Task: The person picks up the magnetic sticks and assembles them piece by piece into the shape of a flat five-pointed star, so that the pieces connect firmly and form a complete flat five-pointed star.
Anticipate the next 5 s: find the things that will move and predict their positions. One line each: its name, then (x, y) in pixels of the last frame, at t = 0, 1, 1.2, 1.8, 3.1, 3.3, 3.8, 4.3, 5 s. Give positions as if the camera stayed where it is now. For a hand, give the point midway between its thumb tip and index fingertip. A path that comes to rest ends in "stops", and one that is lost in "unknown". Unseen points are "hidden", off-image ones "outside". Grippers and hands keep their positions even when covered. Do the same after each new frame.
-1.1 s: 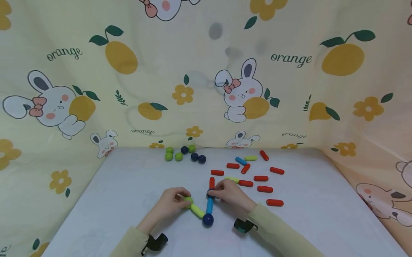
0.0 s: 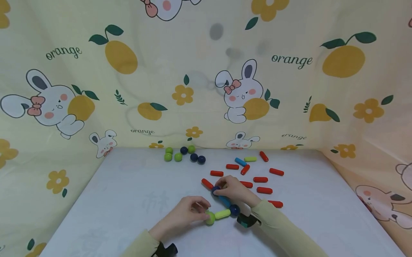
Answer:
magnetic stick and ball assembly: (222, 203) (225, 204) (225, 204) (224, 204) (222, 197) (221, 197) (218, 196) (218, 195) (210, 194)
green magnetic ball: (178, 157) (178, 156) (177, 156) (187, 169) (196, 182) (196, 182) (195, 182) (194, 183) (185, 203)
green magnetic ball: (168, 157) hidden hidden (170, 160) (169, 175) stops
left hand: (214, 209) (187, 155) (186, 156) (194, 168) (201, 179) (201, 180) (200, 178) (199, 179) (191, 199)
right hand: (217, 189) (219, 190) (219, 190) (219, 190) (220, 185) (220, 185) (228, 192) (235, 198) (230, 183)

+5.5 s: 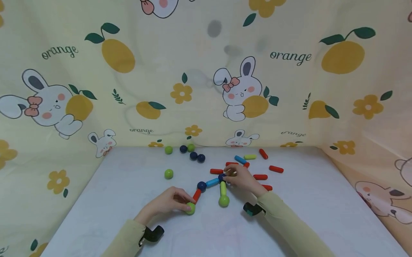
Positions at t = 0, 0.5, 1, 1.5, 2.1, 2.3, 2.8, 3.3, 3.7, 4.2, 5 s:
magnetic stick and ball assembly: (209, 191) (210, 191) (210, 192) (209, 192) (210, 191) (210, 192) (210, 193) (211, 195) (207, 203) stops
green magnetic ball: (191, 208) (192, 210) (192, 209) (192, 210) (192, 210) (192, 209) (192, 210) (199, 218) (213, 228) (217, 227) (216, 228)
red magnetic stick: (275, 201) (275, 201) (267, 202) (222, 208) (205, 211) (204, 210) (205, 213) (212, 215) (218, 216) stops
left hand: (196, 204) (198, 206) (197, 206) (197, 206) (197, 206) (197, 206) (200, 183) (209, 185) (202, 187) (203, 184) (206, 184)
right hand: (228, 175) (262, 190) (263, 203) (221, 207) (204, 211) (202, 211) (205, 212) (212, 215) (220, 212) (227, 203) (222, 220)

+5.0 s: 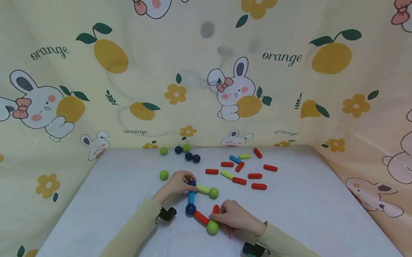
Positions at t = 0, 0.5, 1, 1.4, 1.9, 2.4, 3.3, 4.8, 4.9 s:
green magnetic ball: (212, 228) (222, 218) (228, 210) (231, 202) (232, 200) (232, 200) (232, 200) (233, 199) (235, 199)
green magnetic ball: (164, 175) (164, 175) (164, 175) (164, 175) (164, 175) (165, 176) (205, 176) (212, 186) (213, 186)
red magnetic stick: (216, 213) (217, 204) (219, 197) (221, 190) (221, 190) (221, 189) (221, 189) (222, 191) (223, 190)
left hand: (201, 185) (196, 190) (200, 194) (192, 195) (177, 167) (174, 174) (211, 174) (195, 191) (195, 193)
right hand: (218, 220) (221, 211) (222, 202) (226, 195) (226, 193) stops

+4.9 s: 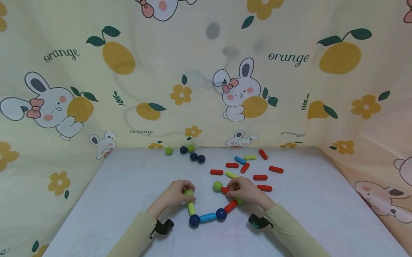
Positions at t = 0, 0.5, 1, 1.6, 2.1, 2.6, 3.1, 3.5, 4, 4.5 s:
green magnetic ball: (240, 200) (241, 199) (241, 199) (241, 199) (241, 199) (241, 199) (241, 199) (241, 199) (234, 211) (226, 223)
green magnetic ball: (218, 186) (219, 187) (218, 187) (218, 187) (218, 187) (218, 187) (218, 187) (218, 186) (218, 189) (225, 196)
red magnetic stick: (228, 191) (229, 192) (230, 194) (230, 194) (230, 194) (230, 194) (230, 194) (229, 192) (229, 196) (226, 209)
red magnetic stick: (217, 172) (217, 172) (217, 172) (213, 170) (200, 173) (208, 185) (208, 185) (207, 186) (208, 186) (219, 186)
left hand: (199, 194) (212, 168) (217, 169) (214, 170) (201, 173) (208, 183) (208, 181) (194, 196) (195, 204) (196, 189)
right hand: (230, 192) (227, 188) (223, 187) (222, 186) (222, 186) (222, 186) (222, 186) (218, 185) (216, 186) (223, 188)

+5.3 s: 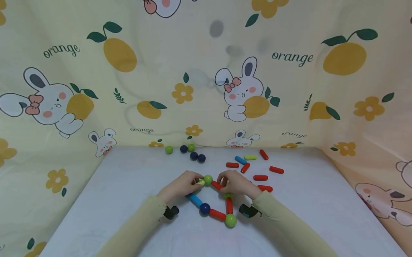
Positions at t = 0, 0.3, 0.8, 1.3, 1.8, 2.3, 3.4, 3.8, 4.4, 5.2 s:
green magnetic ball: (230, 221) (230, 220) (232, 217) (232, 215) (231, 216) (232, 217) (233, 215) hidden hidden (230, 212)
left hand: (208, 182) (201, 186) (198, 194) (198, 190) (199, 188) (199, 186) (198, 188) (199, 186) (198, 184) (201, 191)
right hand: (222, 187) (223, 188) (229, 190) (230, 186) (211, 203) (210, 205) (224, 192) (211, 207) (214, 200) (230, 184)

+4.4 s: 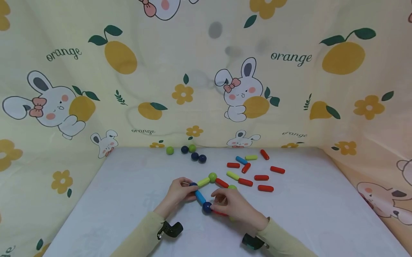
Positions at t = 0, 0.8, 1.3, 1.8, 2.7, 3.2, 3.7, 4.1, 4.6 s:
magnetic stick and ball assembly: (215, 196) (214, 197) (210, 196) (202, 195) (195, 190) stops
green magnetic ball: hidden (231, 212) (226, 211) (216, 210) (208, 203) stops
green magnetic ball: (232, 188) (230, 187) (228, 187) (221, 187) (212, 181) stops
red magnetic stick: hidden (230, 199) (227, 199) (218, 198) (210, 191) stops
red magnetic stick: (222, 183) (220, 182) (218, 182) (211, 181) (203, 176) stops
lime green magnetic stick: (232, 175) (232, 175) (232, 175) (232, 175) (223, 183) stops
red magnetic stick: (245, 182) hidden hidden hidden hidden hidden (243, 189) (230, 196) (221, 199)
left hand: (199, 185) (202, 191) (198, 188) (188, 184) (180, 183) stops
right hand: (215, 200) (231, 184) (230, 185) (232, 175) (225, 183) (228, 184) (242, 191) (230, 200) (220, 201)

